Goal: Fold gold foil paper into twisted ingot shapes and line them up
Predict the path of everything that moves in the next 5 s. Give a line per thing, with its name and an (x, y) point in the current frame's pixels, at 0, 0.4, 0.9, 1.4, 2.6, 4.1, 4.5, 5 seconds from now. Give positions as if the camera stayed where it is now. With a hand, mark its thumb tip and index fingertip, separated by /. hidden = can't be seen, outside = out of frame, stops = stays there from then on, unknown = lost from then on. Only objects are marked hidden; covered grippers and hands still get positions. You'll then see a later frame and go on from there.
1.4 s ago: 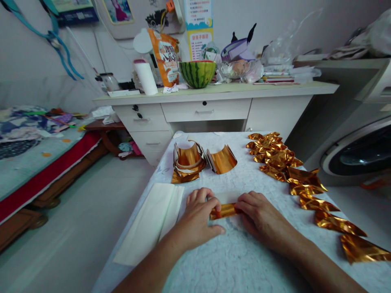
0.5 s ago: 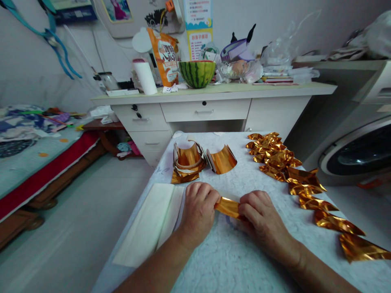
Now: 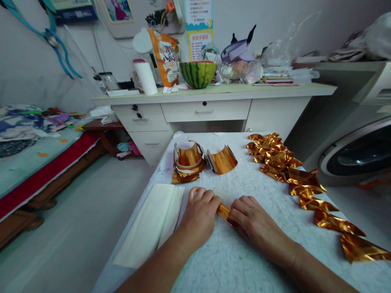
left hand: (211, 208)/(219, 210) (228, 230)/(230, 220) (225, 218)/(228, 222) (228, 220)/(227, 222) (223, 216)/(225, 220) (222, 217)/(226, 216) stops
right hand: (232, 218)/(231, 224) (235, 221)/(232, 225) (238, 217)/(239, 222) (237, 215)/(238, 220) (238, 213)/(239, 218) (232, 214)/(234, 215) (239, 213)/(236, 198) (247, 212)/(241, 194)

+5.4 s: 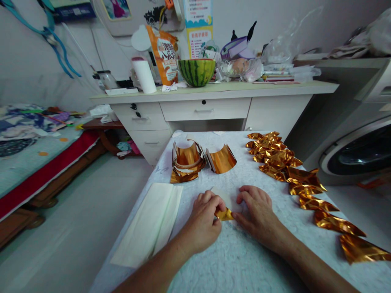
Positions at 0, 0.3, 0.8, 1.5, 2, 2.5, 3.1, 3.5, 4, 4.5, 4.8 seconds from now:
gold foil sheet with white backing: (225, 212) (221, 206) (222, 209) (228, 201) (230, 203) (232, 204) (232, 203) (232, 204) (232, 202) stops
left hand: (212, 223)/(224, 214) (212, 203)/(213, 190) (212, 207)/(212, 185) (224, 210)/(220, 189) (218, 213)/(225, 196) (219, 229)/(235, 213) (229, 224)/(234, 216) (229, 229)/(233, 217) (226, 220)/(230, 221) (224, 219)/(226, 220) (222, 216)/(225, 219)
right hand: (237, 212)/(238, 205) (236, 213)/(235, 203) (236, 215)/(233, 203) (242, 195)/(241, 192) (241, 201)/(239, 204) (248, 204)/(236, 200) (241, 210)/(235, 209) (240, 213)/(232, 215) (235, 215)/(231, 218) (234, 212)/(233, 218) (234, 211)/(235, 216)

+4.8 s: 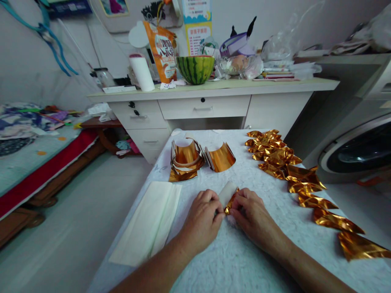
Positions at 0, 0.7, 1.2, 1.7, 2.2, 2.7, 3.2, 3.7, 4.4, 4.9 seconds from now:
left hand: (221, 214)/(224, 217) (218, 213)/(221, 216) (221, 211)/(222, 215) (220, 213)/(222, 213) (219, 212)/(222, 212) (219, 213)/(222, 210) (218, 213)/(222, 210) (217, 213)/(221, 210) (223, 213)/(222, 207) (223, 213)/(223, 201)
right hand: (233, 209)/(234, 214) (235, 208)/(235, 214) (234, 208)/(235, 213) (234, 208)/(234, 212) (234, 207)/(233, 209) (231, 207)/(232, 210) (234, 209)/(226, 197) (242, 209)/(224, 189) (239, 195)/(236, 189) (239, 192)/(235, 186)

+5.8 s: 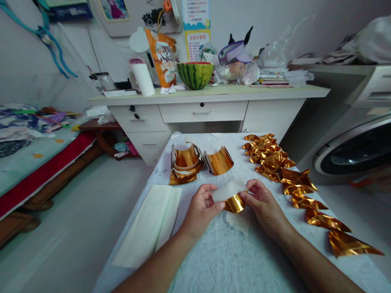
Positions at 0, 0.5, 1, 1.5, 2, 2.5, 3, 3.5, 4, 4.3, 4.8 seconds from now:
gold foil sheet with white backing: (231, 197) (224, 199) (220, 205) (220, 204) (223, 200) (224, 200) (223, 203) stops
left hand: (225, 203)/(215, 190) (213, 194)/(206, 186) (213, 197)/(219, 192) (214, 197)/(220, 194) (217, 203)/(223, 189) (216, 203)/(227, 194) (217, 203)/(223, 194) (216, 206)/(226, 196) (217, 210)/(227, 191) (216, 209)/(226, 192) (217, 208)/(226, 194)
right hand: (241, 192)/(249, 190) (233, 205)/(232, 194) (229, 217)/(230, 219) (229, 215)/(228, 216) (237, 213)/(224, 207) (237, 214)/(225, 207) (232, 224)/(223, 211) (232, 220)/(221, 216) (233, 221)/(228, 203) (242, 221)/(228, 201) (237, 209)/(230, 202)

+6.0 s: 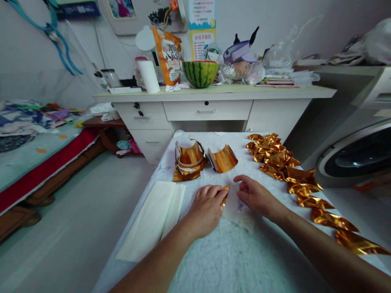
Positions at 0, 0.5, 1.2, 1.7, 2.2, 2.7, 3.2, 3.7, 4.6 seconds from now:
left hand: (222, 207)/(231, 191) (221, 208)/(230, 192) (220, 209)/(231, 193) (221, 208)/(230, 192) (222, 208)/(230, 192) (218, 207)/(224, 203) (223, 212)/(222, 211) stops
right hand: (240, 193)/(233, 183) (241, 211)/(230, 210) (229, 209)/(229, 212) (229, 209)/(229, 209) (228, 208)/(229, 210) (228, 208)/(229, 208) (228, 207)/(229, 208) (229, 207)/(229, 207) (238, 201)/(232, 184)

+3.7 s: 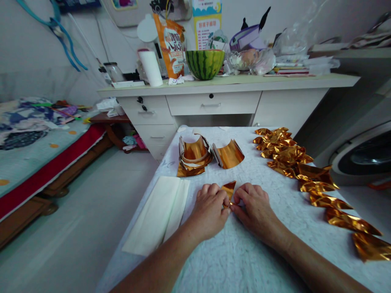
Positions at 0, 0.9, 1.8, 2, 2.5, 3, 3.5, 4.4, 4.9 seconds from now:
gold foil sheet with white backing: (230, 195) (235, 196) (235, 201) (236, 200) (238, 192) (235, 195) (232, 200) stops
left hand: (228, 209)/(228, 206) (227, 210)/(229, 207) (224, 202)/(229, 205) (226, 203)/(230, 205) (224, 192)/(225, 184) (222, 184)/(222, 184) (221, 192)/(228, 193) (225, 203)/(235, 195) (225, 202)/(234, 195)
right hand: (234, 204)/(235, 204) (244, 197)/(238, 180) (246, 199)/(241, 197) (245, 198)/(245, 202) (246, 190)/(251, 192) (243, 196)/(242, 178) (244, 202)/(234, 190) (248, 215)/(242, 216) (242, 216)/(235, 215)

